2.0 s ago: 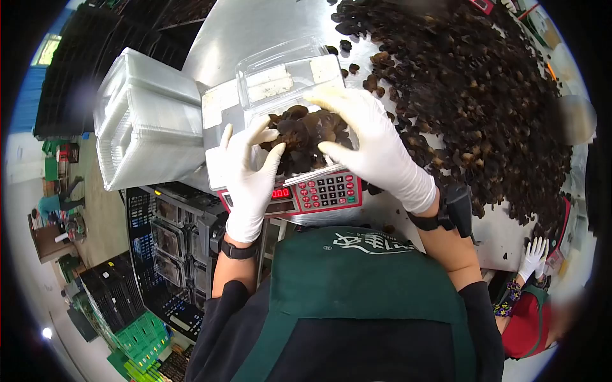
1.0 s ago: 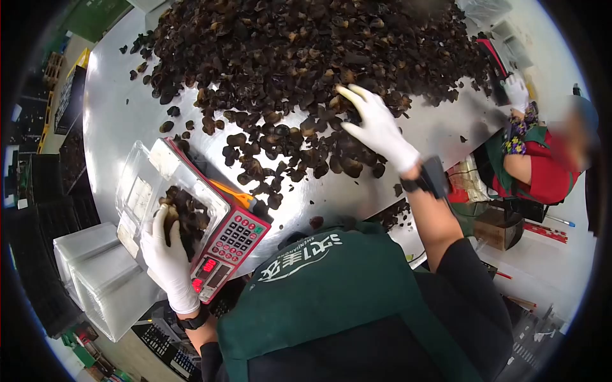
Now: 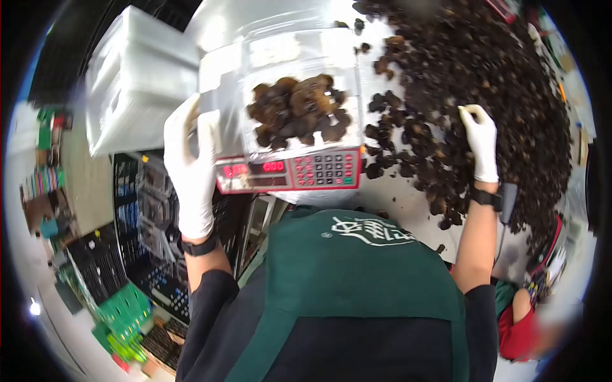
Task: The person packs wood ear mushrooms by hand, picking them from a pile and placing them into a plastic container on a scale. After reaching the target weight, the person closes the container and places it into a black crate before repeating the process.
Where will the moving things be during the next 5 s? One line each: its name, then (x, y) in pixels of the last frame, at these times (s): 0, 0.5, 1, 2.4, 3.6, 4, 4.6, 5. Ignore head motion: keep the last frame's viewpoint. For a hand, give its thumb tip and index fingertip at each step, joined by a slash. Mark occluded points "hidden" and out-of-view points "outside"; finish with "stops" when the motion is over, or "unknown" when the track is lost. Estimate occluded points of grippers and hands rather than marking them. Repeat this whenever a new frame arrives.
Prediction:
clear plastic clamshell container: (298, 100) (298, 100) (298, 100) (300, 107) (194, 180) (154, 260) hidden hidden
left hand: (206, 123)/(194, 96) (227, 135)/(222, 110) (276, 141)/(253, 90) (238, 150)/(244, 117) (149, 229)/(147, 199) (133, 267)/(131, 269) (130, 217)/(113, 213) (115, 116)/(115, 106)
right hand: (461, 110)/(463, 110) (362, 78)/(363, 81) (305, 129)/(278, 78) (362, 122)/(362, 93) (289, 178)/(279, 123) (324, 162)/(325, 129) (372, 173)/(364, 150) (397, 205)/(391, 188)

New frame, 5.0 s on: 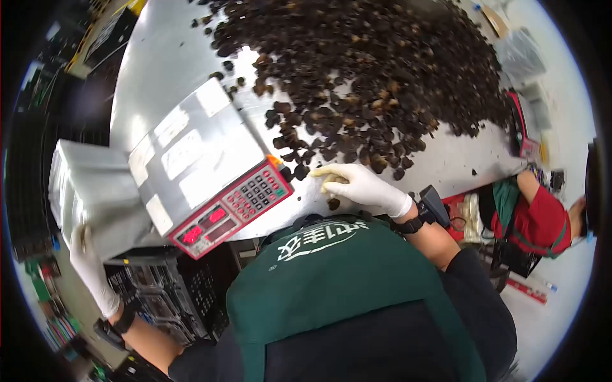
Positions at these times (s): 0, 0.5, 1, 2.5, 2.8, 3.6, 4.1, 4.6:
clear plastic clamshell container: hidden (57, 158) (192, 151) (199, 147) stops
handful of wood ear mushrooms: hidden (377, 154) (369, 138) (200, 166) (212, 159) stops
wood ear mushroom piece: hidden hidden hidden hidden hidden hidden (368, 118) (431, 207)
left hand: (85, 230)/(82, 224) (84, 223)/(75, 210) (222, 195)/(218, 173) (206, 186)/(171, 161) (204, 187)/(176, 162) (203, 185)/(182, 162) (202, 188)/(185, 160) (205, 185)/(187, 160)
right hand: (327, 185)/(315, 175) (371, 171)/(381, 132) (368, 136)/(369, 131) (216, 157)/(207, 136) (345, 135)/(349, 112) (344, 108)/(344, 101) (365, 121)/(366, 121) (441, 206)/(442, 205)

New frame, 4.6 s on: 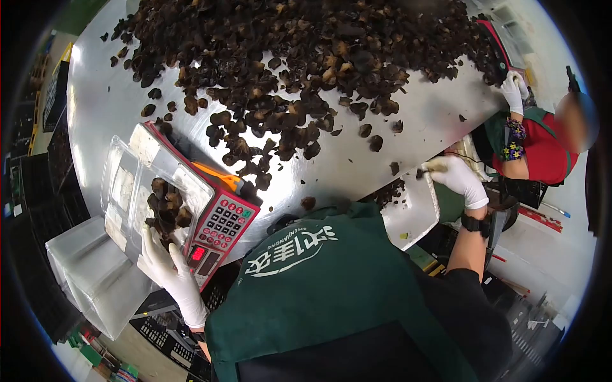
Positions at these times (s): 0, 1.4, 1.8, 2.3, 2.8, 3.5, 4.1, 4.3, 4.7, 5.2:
handful of wood ear mushrooms: hidden (223, 122) (157, 222) (166, 206) (166, 206) hidden hidden hidden hidden hidden
handful of wood ear mushrooms: hidden hidden hidden hidden (224, 77) (132, 235) (144, 235) (140, 244) (150, 240) (140, 234)
left hand: (170, 243)/(144, 227) (173, 244)/(139, 231) (178, 240)/(132, 231) (179, 239)/(139, 224) (173, 243)/(134, 232) (165, 247)/(120, 244) (167, 246)/(125, 238) (156, 257)/(122, 252) (168, 252)/(131, 247) (145, 267)/(114, 267)
right hand: (430, 172)/(431, 169) (176, 123)/(169, 133) (160, 235)/(127, 220) (224, 110)/(213, 80) (208, 66)/(213, 72) (146, 242)/(130, 225) (140, 226)/(140, 217) (145, 234)/(139, 227) (161, 236)/(153, 231) (127, 136)/(123, 137)

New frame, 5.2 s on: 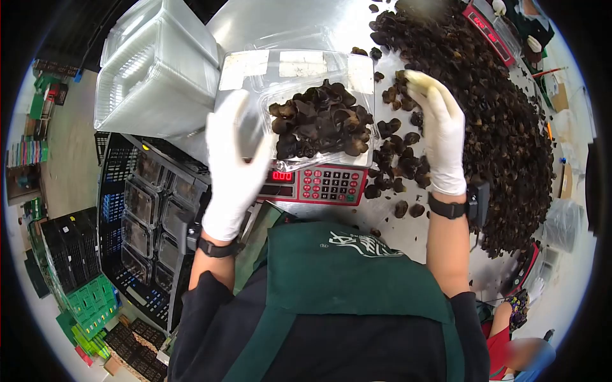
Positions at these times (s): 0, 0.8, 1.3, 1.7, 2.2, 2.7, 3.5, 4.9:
few wood ear mushroom pieces: hidden (418, 180) (383, 152) (377, 127) (310, 110) (313, 111) hidden hidden
left hand: (265, 134)/(244, 93) (358, 140)/(363, 132) (289, 125)/(300, 88) (261, 102)/(267, 68) (251, 59)/(241, 36) (265, 46)/(251, 31) (268, 157)/(260, 117) (126, 105)/(125, 85)
right hand: (427, 88)/(412, 75) (423, 190)/(433, 174) (390, 156)/(396, 151) (393, 133)/(390, 118) (341, 120)/(328, 99) (410, 160)/(407, 146) (370, 133)/(365, 112) (440, 199)/(439, 181)

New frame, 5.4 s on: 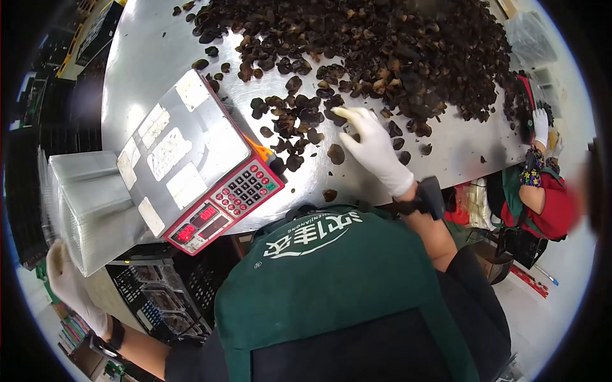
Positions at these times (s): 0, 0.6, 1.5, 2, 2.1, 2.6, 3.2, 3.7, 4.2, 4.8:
clear plastic clamshell container: (48, 201) (166, 158) stops
handful of wood ear mushrooms: hidden (314, 131) (356, 126) (391, 150) (405, 146) (419, 123) (420, 131) (404, 116) (430, 100) (150, 163)
handful of wood ear mushrooms: hidden hidden (313, 134) (351, 114) (352, 116) (373, 132) (402, 140) (384, 152) (333, 172) (124, 192)
left hand: (64, 245)/(59, 242) (202, 206)/(185, 180) (306, 145)/(306, 126) (335, 118)/(349, 103) (347, 116)/(358, 106) (375, 137)/(371, 127) (400, 145)/(406, 138) (383, 155)/(387, 149) (344, 171)/(339, 161) (129, 183)/(125, 172)
right hand: (345, 133)/(338, 110) (315, 123)/(302, 118) (341, 126)/(341, 120) (388, 144)/(386, 141) (400, 141)/(400, 134) (418, 118)/(418, 117) (418, 132)/(427, 124) (408, 120)/(409, 113) (435, 85)/(426, 84) (156, 187)/(148, 177)

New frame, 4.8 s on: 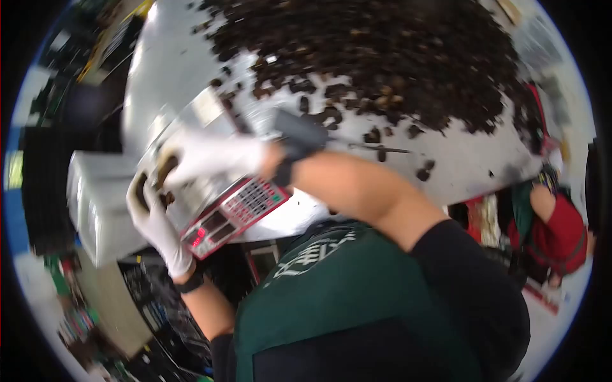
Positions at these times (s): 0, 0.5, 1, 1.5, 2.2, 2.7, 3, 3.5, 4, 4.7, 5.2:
handful of wood ear mushrooms: (166, 167) (206, 154) (206, 154) (206, 154) (206, 154) (206, 154) (206, 154) (206, 154) (206, 154) hidden hidden
handful of wood ear mushrooms: (142, 191) (189, 168) hidden hidden hidden hidden hidden hidden hidden hidden hidden
handful of wood ear mushrooms: hidden hidden hidden (331, 201) (335, 177) (376, 122) (395, 91) (399, 71) (366, 93) (175, 165) (178, 171)
handful of wood ear mushrooms: hidden hidden hidden (415, 96) (437, 103) (412, 116) (432, 121) (443, 125) (412, 118) (233, 122) (189, 153)
left hand: (147, 183)/(144, 174) (193, 174)/(185, 159) (330, 214)/(345, 205) (337, 202)/(339, 196) (344, 178)/(343, 172) (372, 126)/(381, 120) (396, 93)/(401, 86) (403, 76)/(403, 62) (338, 75)/(378, 73) (183, 168)/(160, 152) (181, 188)/(158, 149)
right hand: (170, 187)/(164, 179) (319, 149)/(310, 126) (426, 145)/(422, 139) (409, 93)/(410, 90) (429, 97)/(425, 91) (408, 122)/(410, 106) (427, 114)/(429, 109) (439, 114)/(437, 111) (422, 95)/(410, 91) (222, 90)/(209, 96) (177, 157)/(176, 150)

